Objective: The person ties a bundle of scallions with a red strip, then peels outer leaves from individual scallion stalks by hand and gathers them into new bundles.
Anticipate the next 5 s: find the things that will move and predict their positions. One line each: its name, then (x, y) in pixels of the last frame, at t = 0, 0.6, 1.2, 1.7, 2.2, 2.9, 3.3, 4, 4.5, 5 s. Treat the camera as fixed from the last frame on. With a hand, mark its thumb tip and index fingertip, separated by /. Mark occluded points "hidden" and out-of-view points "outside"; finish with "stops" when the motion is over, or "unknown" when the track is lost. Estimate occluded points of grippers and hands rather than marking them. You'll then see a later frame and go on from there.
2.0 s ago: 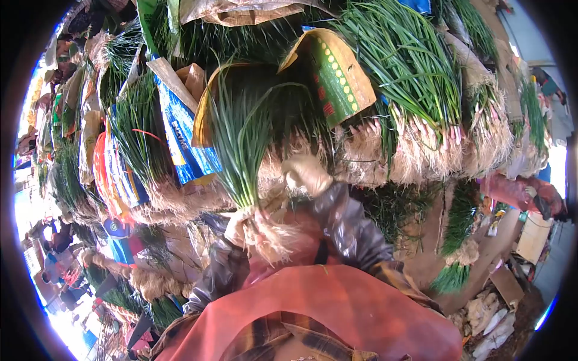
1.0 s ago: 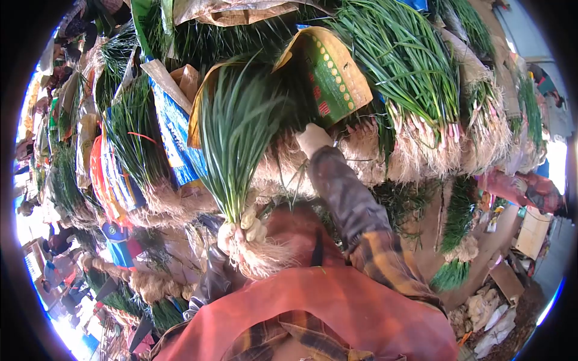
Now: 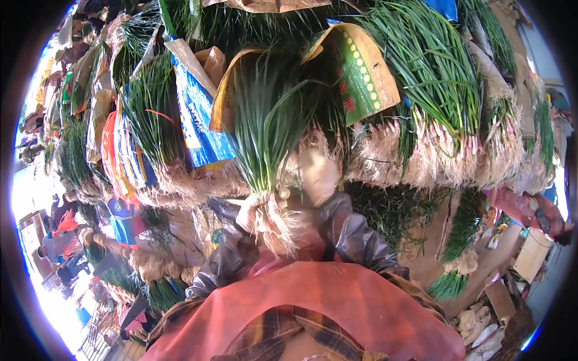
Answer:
bunch of green scallions: (264, 162) (241, 165) (275, 159) (272, 165) (271, 164) (280, 161) (260, 165) (281, 152) (256, 156) (236, 157)
left hand: (262, 195)/(278, 197) (244, 207)/(260, 200) (274, 191)/(290, 187) (274, 197)/(286, 190) (261, 197)/(269, 201) (277, 194)/(291, 192) (274, 211)/(282, 203) (284, 192)/(289, 196) (267, 216)/(277, 212) (250, 216)/(266, 208)
right hand: (308, 154)/(306, 161) (335, 182)/(340, 175) (304, 199)/(310, 199) (322, 164)/(322, 166) (295, 164)/(285, 162) (307, 177)/(312, 180) (290, 153)/(305, 148) (298, 163)/(303, 168) (275, 163)/(279, 157) (319, 128)/(319, 126)

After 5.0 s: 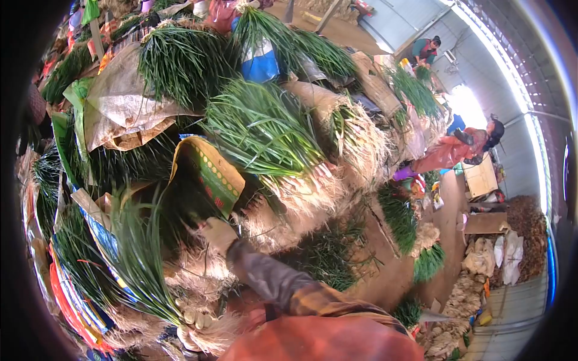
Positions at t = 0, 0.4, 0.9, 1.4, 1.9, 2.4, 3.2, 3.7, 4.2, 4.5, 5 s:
bunch of green scallions: (152, 282) (171, 274) (178, 278) (179, 283) (176, 275) (176, 273) (185, 272) (180, 278) (187, 274) (188, 274) (201, 265)
left hand: (184, 320)/(193, 311) (187, 315)/(197, 304) (201, 301)/(208, 293) (198, 305)/(203, 294) (192, 307)/(199, 299) (183, 304)/(193, 296) (206, 298)/(215, 298) (185, 306)/(198, 297) (197, 296)/(211, 286) (207, 297)/(215, 295) (229, 299)/(226, 291)
right hand: (203, 233)/(203, 231) (236, 241)/(232, 238) (205, 271)/(201, 276) (244, 258)/(251, 264) (219, 244)/(226, 244) (199, 285)/(190, 287) (214, 270)/(220, 271) (222, 245)/(230, 243) (213, 269)/(213, 272) (224, 259)/(227, 263) (225, 303)/(217, 274)

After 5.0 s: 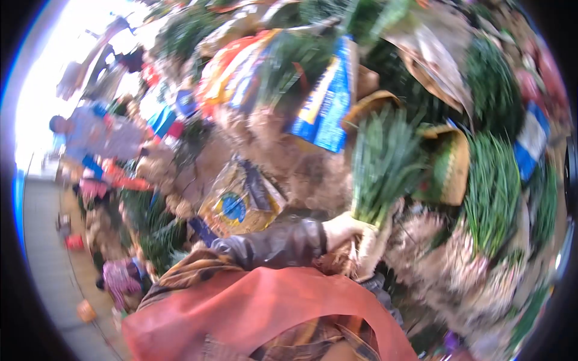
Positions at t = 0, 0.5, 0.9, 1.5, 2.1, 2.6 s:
bunch of green scallions: (377, 190) (364, 161) (216, 60) (192, 44) (272, 79) (269, 81)
red tying strip: (299, 71) (299, 71) (293, 71) (286, 71) (246, 74) (241, 69)
left hand: (365, 229)/(371, 223) (349, 212)/(352, 210) (231, 123)/(243, 128) (181, 51)/(193, 47) (259, 99)/(259, 98) (244, 84)/(240, 84)
right hand: (361, 226)/(377, 208) (362, 238)/(372, 218) (373, 228)/(382, 217) (280, 81)/(291, 72) (299, 93)/(302, 91) (291, 89)/(290, 90)

